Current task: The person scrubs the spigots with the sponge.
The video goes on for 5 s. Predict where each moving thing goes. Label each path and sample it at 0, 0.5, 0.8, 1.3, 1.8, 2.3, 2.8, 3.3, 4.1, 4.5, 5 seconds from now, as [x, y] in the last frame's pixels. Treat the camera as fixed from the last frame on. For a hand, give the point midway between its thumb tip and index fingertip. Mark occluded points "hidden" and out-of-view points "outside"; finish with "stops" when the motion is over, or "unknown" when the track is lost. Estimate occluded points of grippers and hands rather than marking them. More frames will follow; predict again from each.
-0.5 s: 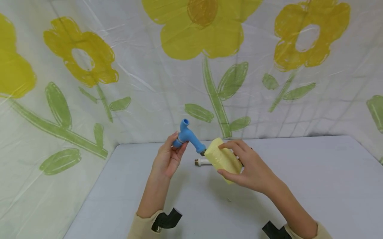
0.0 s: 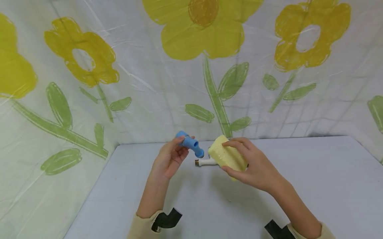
blue spigot: [190, 143] [196, 155] [200, 157] [202, 151] [204, 150] [205, 152] [203, 148] [200, 146] [204, 147] [204, 147] [199, 145]
yellow sponge: [227, 156] [227, 152] [225, 151] [228, 149] [229, 148] [228, 147] [227, 151] stops
left hand: [182, 139] [196, 145] [201, 145] [203, 151] [202, 148] [201, 148] [198, 145] [195, 146] [196, 147] [195, 147] [191, 143]
right hand: [221, 157] [221, 154] [219, 153] [223, 151] [225, 150] [223, 149] [220, 153] [219, 155] [223, 160] [223, 159] [220, 157]

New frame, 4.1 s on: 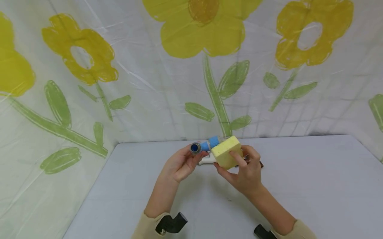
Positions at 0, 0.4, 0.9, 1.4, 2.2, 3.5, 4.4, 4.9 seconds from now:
blue spigot: [204, 146] [204, 146] [199, 144] [200, 150] [206, 155] [215, 165] [209, 160] [207, 157]
yellow sponge: [227, 152] [228, 151] [225, 151] [227, 149] [235, 153] [242, 162] [240, 172] [241, 167]
left hand: [196, 146] [195, 146] [190, 143] [195, 144] [204, 151] [205, 166] [199, 163] [198, 159]
right hand: [223, 159] [224, 158] [220, 156] [221, 152] [227, 158] [234, 156] [233, 159] [233, 153]

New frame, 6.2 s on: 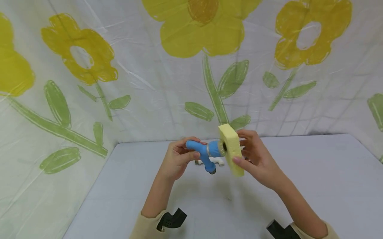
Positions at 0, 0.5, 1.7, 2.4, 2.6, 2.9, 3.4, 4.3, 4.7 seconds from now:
blue spigot: [205, 151] [207, 154] [196, 147] [183, 155] [184, 156] [185, 156] [182, 156] stops
yellow sponge: [231, 149] [234, 152] [255, 147] [274, 151] [276, 152] [278, 151] [281, 152] stops
left hand: [199, 148] [201, 151] [186, 142] [184, 152] [187, 155] [189, 159] [185, 161] [182, 161] [183, 157]
right hand: [230, 146] [229, 148] [250, 143] [269, 146] [271, 147] [274, 146] [275, 146] stops

